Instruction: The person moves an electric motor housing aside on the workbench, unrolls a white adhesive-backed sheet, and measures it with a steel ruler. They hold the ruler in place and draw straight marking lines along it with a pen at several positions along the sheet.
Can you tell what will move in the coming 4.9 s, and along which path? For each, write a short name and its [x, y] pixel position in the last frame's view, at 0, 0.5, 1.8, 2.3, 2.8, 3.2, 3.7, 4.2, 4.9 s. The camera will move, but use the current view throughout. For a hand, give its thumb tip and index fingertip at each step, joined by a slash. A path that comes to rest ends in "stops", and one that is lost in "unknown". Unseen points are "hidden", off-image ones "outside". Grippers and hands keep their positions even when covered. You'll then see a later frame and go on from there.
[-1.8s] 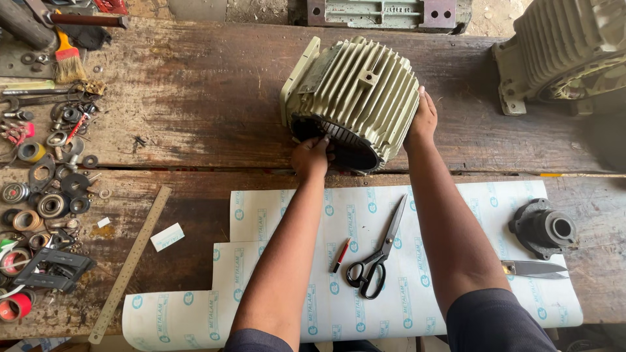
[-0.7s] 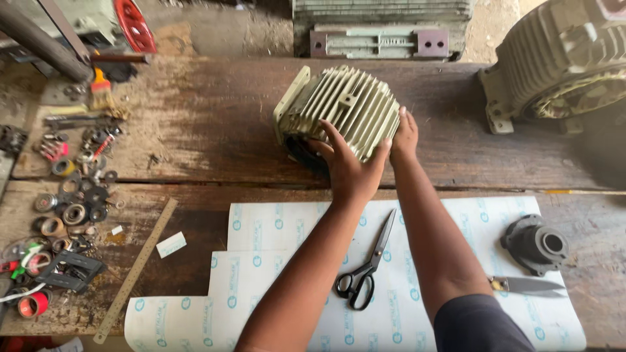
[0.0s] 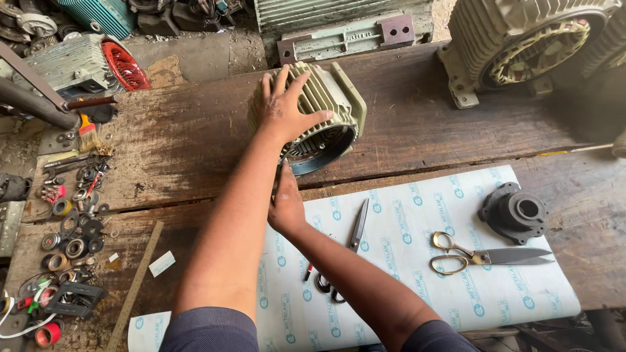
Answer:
olive finned motor housing: [308, 117] [301, 110] [315, 68] stops
black-handled scissors: [350, 252] [350, 252] [350, 252] [350, 252] [350, 252] [343, 255] [409, 248] stops
short red pencil: [309, 270] [309, 270] [309, 270] [309, 270] [309, 270] [309, 270] [309, 270] [314, 264] [213, 286]
small white paper offcut: [161, 263] [161, 263] [161, 263] [161, 263] [161, 263] [161, 263] [161, 263] [161, 263] [166, 282]
left hand: [341, 121]/[312, 68] [325, 125]/[298, 89] [267, 307]/[324, 281] [265, 326]/[258, 296] [297, 331]/[292, 321] [293, 303]/[284, 299] [270, 313]/[262, 307] [166, 274]/[155, 268] [193, 275]/[188, 265]
right hand: [250, 180]/[287, 141] [317, 209]/[323, 179] [319, 331]/[310, 294] [344, 267]/[348, 249] [345, 293]/[353, 267] [337, 283]/[347, 251] [354, 258]/[362, 241] [338, 244]/[330, 237] [247, 274]/[249, 271]

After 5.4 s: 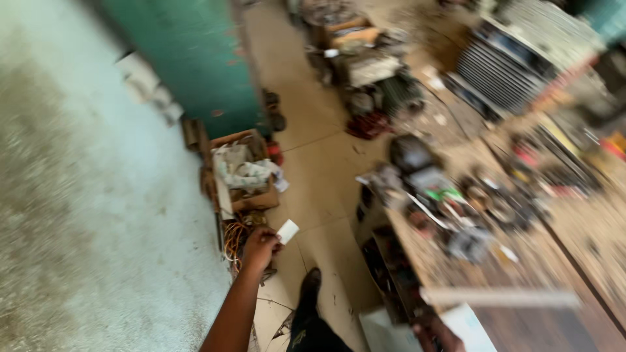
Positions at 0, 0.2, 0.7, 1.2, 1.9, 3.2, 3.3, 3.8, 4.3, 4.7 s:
steel ruler: [501, 297] hidden hidden hidden [475, 283] outside outside outside outside outside
small white paper offcut: [288, 232] [258, 195] [178, 94] hidden hidden hidden hidden hidden hidden hidden
left hand: [286, 227]/[283, 223] [263, 196]/[260, 194] [203, 114]/[202, 119] [333, 218]/[333, 227] [487, 299]/[485, 274] outside outside outside outside outside
right hand: [414, 317]/[416, 310] [318, 256]/[319, 244] [212, 128]/[215, 131] [322, 220]/[322, 208] outside outside outside outside outside outside

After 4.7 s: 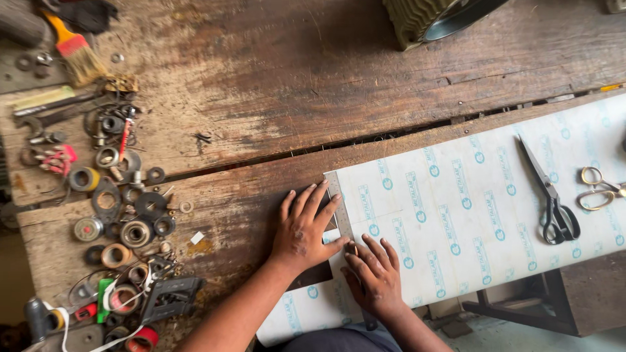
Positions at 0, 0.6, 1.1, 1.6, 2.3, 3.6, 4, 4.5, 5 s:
short red pencil: hidden hidden hidden hidden [379, 251] [367, 245] [365, 246] [368, 245] [435, 278]
right hand: [348, 268]/[348, 254] [351, 276]/[353, 260] [352, 277]/[354, 260] [352, 277]/[354, 260] [376, 251]/[383, 246] [361, 239]/[365, 237] [359, 239]/[362, 238] [362, 238]/[365, 236] [436, 284]/[434, 275]

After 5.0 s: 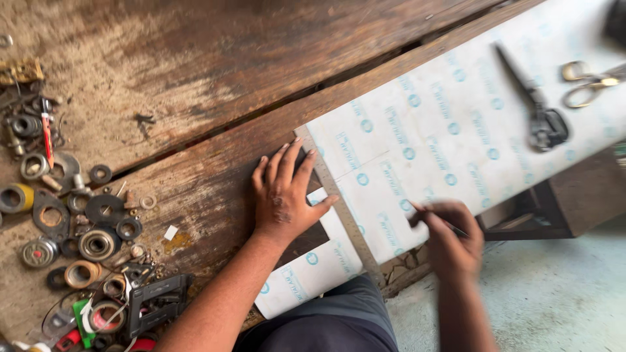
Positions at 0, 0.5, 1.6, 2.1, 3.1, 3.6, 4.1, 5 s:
short red pencil: [430, 216] hidden [413, 149] [418, 156] [418, 161] [422, 159] [418, 161] [413, 163]
steel ruler: [339, 203] [341, 197] [393, 169] [402, 170] [403, 170] [402, 171] stops
left hand: [335, 198]/[313, 154] [334, 187]/[313, 142] [386, 167]/[368, 115] [395, 172]/[378, 117] [399, 175]/[377, 120] stops
right hand: [432, 221]/[429, 213] [393, 293]/[388, 281] [404, 146]/[407, 141] [409, 151]/[411, 147] [409, 157]/[410, 152] [415, 153]/[414, 148] [411, 159]/[413, 153] [404, 161]/[408, 156]

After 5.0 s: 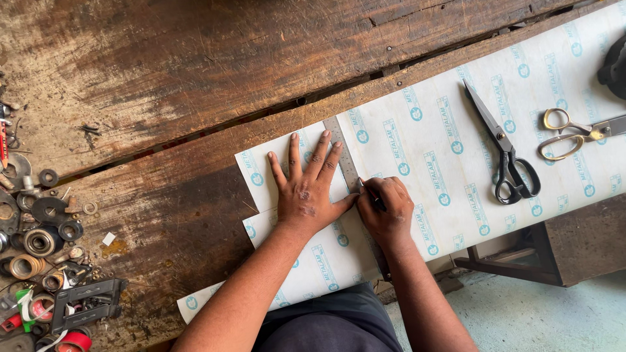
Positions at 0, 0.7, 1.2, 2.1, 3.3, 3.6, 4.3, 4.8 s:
black-handled scissors: [507, 152] [507, 152] [507, 152] [526, 140] outside outside outside outside
gold-handled scissors: [591, 133] [591, 133] [591, 133] [591, 133] outside outside stops
short red pencil: [372, 194] [372, 193] [389, 178] hidden hidden hidden hidden [427, 151]
steel ruler: [357, 198] [357, 198] [361, 197] [349, 197] [349, 192] [338, 190] [358, 197] [359, 197]
left hand: [356, 201]/[338, 145] [357, 200]/[338, 144] [356, 195]/[336, 141] [349, 190]/[330, 133] [354, 191]/[331, 129] [344, 189]/[325, 130] [362, 188]/[338, 127] [358, 190]/[337, 134]
right hand: [363, 190]/[366, 185] [365, 189]/[368, 185] [382, 177]/[386, 172] [509, 164]/[537, 143] outside outside [422, 179]/[418, 171] [415, 160]/[416, 149]

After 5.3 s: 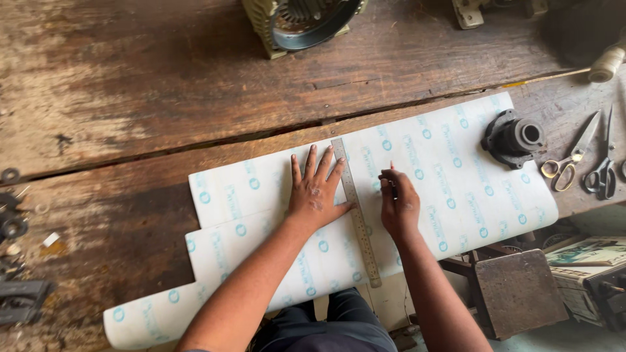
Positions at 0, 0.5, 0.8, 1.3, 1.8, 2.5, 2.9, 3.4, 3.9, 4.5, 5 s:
short red pencil: [393, 180] [397, 184] [397, 188] [396, 189] [375, 202] [371, 203] [370, 204] [369, 206] [367, 206] [449, 174] [446, 170]
steel ruler: [356, 212] [361, 212] [360, 211] [360, 213] [359, 210] [359, 213] [359, 213] [359, 212] [358, 211] [358, 209] [424, 194]
left hand: [352, 207]/[341, 159] [356, 211]/[343, 162] [356, 214]/[344, 165] [354, 216]/[343, 167] [356, 209]/[342, 161] [357, 211]/[342, 164] [357, 211]/[343, 164] [359, 212]/[343, 165] [358, 211]/[342, 164] [356, 204]/[338, 157] [420, 186]/[405, 141]
right hand: [384, 180]/[383, 174] [390, 184]/[388, 179] [391, 190]/[387, 185] [390, 190]/[386, 181] [370, 203]/[373, 197] [365, 201]/[367, 196] [365, 202]/[367, 197] [365, 203]/[367, 198] [365, 203]/[368, 197] [442, 171]/[442, 168] [445, 171]/[440, 167]

